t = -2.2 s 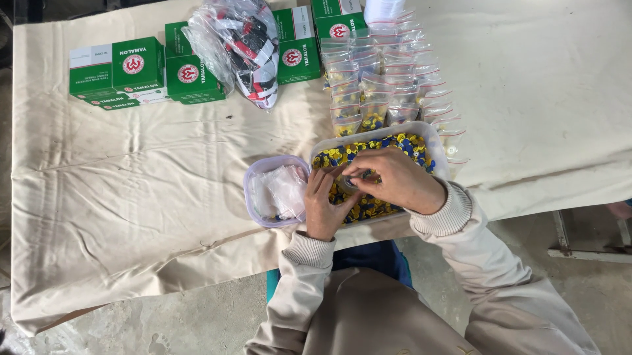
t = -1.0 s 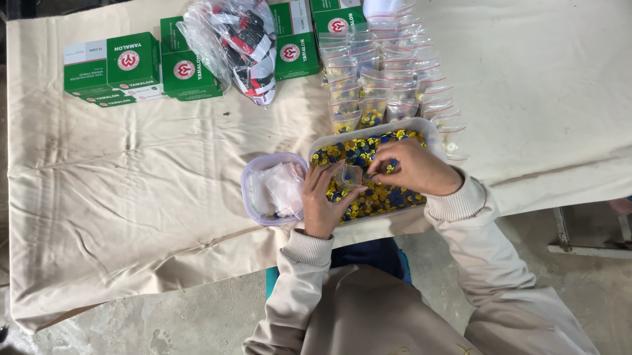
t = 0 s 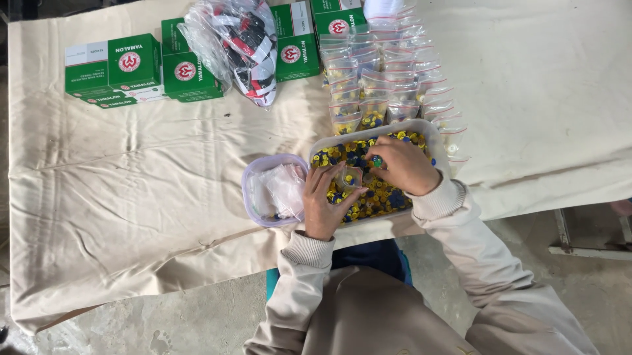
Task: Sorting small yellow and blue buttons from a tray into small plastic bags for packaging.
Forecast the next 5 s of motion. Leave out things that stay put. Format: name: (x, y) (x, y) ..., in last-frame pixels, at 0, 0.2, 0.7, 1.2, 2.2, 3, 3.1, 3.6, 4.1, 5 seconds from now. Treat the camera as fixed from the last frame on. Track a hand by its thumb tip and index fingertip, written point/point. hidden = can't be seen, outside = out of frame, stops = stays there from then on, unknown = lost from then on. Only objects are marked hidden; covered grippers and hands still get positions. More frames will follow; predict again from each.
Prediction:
small clear zip bag: (351, 178) (351, 178) (351, 179) (350, 181) (359, 193) (378, 170) (383, 148) (379, 119) stops
left hand: (364, 185)/(344, 164) (364, 186)/(343, 164) (366, 187)/(344, 164) (363, 187)/(346, 168) (380, 195)/(368, 172) (355, 185)/(374, 171) (348, 193)/(351, 166) (297, 203)/(298, 188) (322, 206)/(316, 202) (339, 212)/(333, 218)
right hand: (372, 168)/(370, 159) (368, 178)/(363, 153) (374, 176)/(374, 177) (363, 173)/(360, 177) (372, 180)/(364, 181) (386, 146)/(380, 145) (395, 129)/(391, 129) (385, 111)/(381, 111) (386, 105)/(382, 100) (345, 209)/(340, 206)

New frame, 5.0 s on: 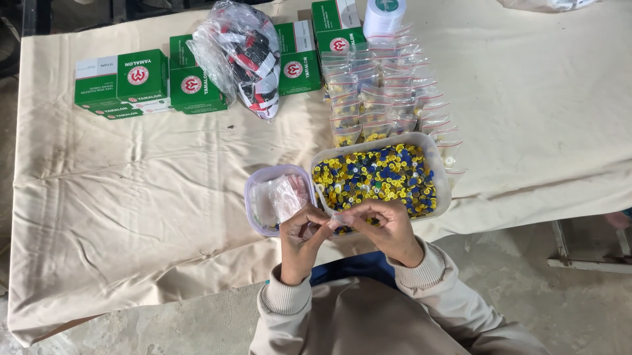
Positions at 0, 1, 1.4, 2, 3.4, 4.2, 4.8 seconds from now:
small clear zip bag: (329, 210) (331, 209) (337, 212) (328, 210) (359, 194) (353, 195) (353, 194)
left hand: (338, 218)/(332, 225) (307, 218)/(314, 217) (353, 223)/(341, 193) (337, 216)/(327, 199) (373, 200)/(353, 180) (367, 194)/(349, 178) (367, 194)/(348, 175)
right hand: (344, 216)/(339, 212) (358, 215)/(356, 211) (350, 214)/(346, 212) (350, 208)/(353, 172) (379, 178)/(375, 172) (364, 187)/(362, 182) (362, 188)/(359, 183)

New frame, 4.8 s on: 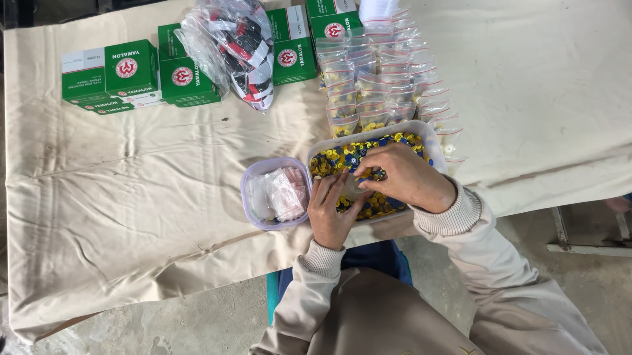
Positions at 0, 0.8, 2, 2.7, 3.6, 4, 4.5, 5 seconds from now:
right hand: (361, 182)/(358, 177) (356, 176)/(354, 177) (350, 213)/(360, 204) (367, 183)/(362, 178) (379, 191)/(386, 184) (377, 211)/(382, 198) (378, 206)/(379, 199) (370, 186)/(364, 173)

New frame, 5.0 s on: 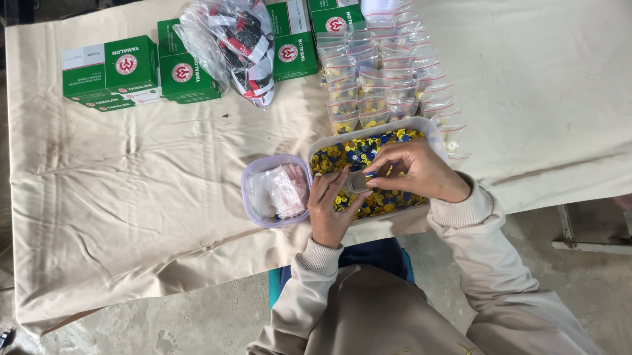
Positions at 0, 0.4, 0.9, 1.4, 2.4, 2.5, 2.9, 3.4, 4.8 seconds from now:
right hand: (369, 183)/(363, 170) (364, 180)/(358, 174) (377, 204)/(377, 186) (361, 210)/(368, 198) (362, 177)/(355, 172) (363, 179)/(356, 176) (358, 181)/(353, 175) (369, 165)/(364, 163) (368, 195)/(367, 191)

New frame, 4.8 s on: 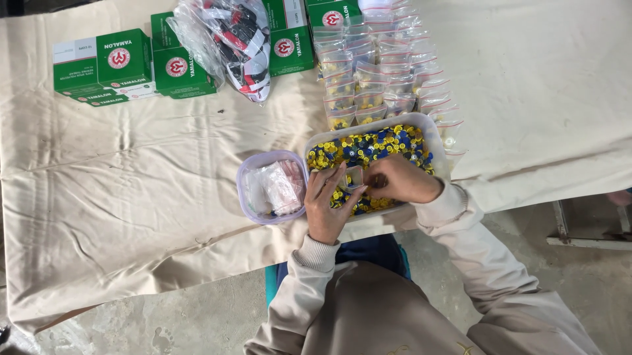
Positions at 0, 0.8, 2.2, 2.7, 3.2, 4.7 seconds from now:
right hand: (365, 191)/(364, 187) (358, 179)/(350, 174) (373, 175)/(369, 171) (356, 183)/(346, 182) (359, 208)/(367, 197) (361, 183)/(359, 184)

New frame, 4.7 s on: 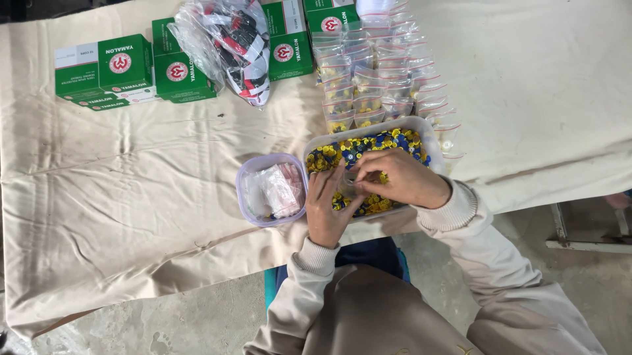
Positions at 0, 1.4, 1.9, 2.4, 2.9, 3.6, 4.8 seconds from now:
small clear zip bag: (348, 181) (293, 67) (301, 64) stops
small clear zip bag: hidden hidden hidden hidden hidden (333, 212) (332, 192)
left hand: (361, 187)/(342, 161) (283, 64)/(283, 58) (297, 80)/(287, 46) (282, 74)/(278, 57) (279, 179)/(278, 179) (317, 210)/(322, 209) (346, 202)/(343, 209)
right hand: (358, 184)/(356, 185) (382, 186)/(379, 182) (383, 186)/(380, 185) (383, 187)/(380, 185) (381, 192)/(377, 189) (355, 203)/(347, 195) (354, 190)/(349, 192)

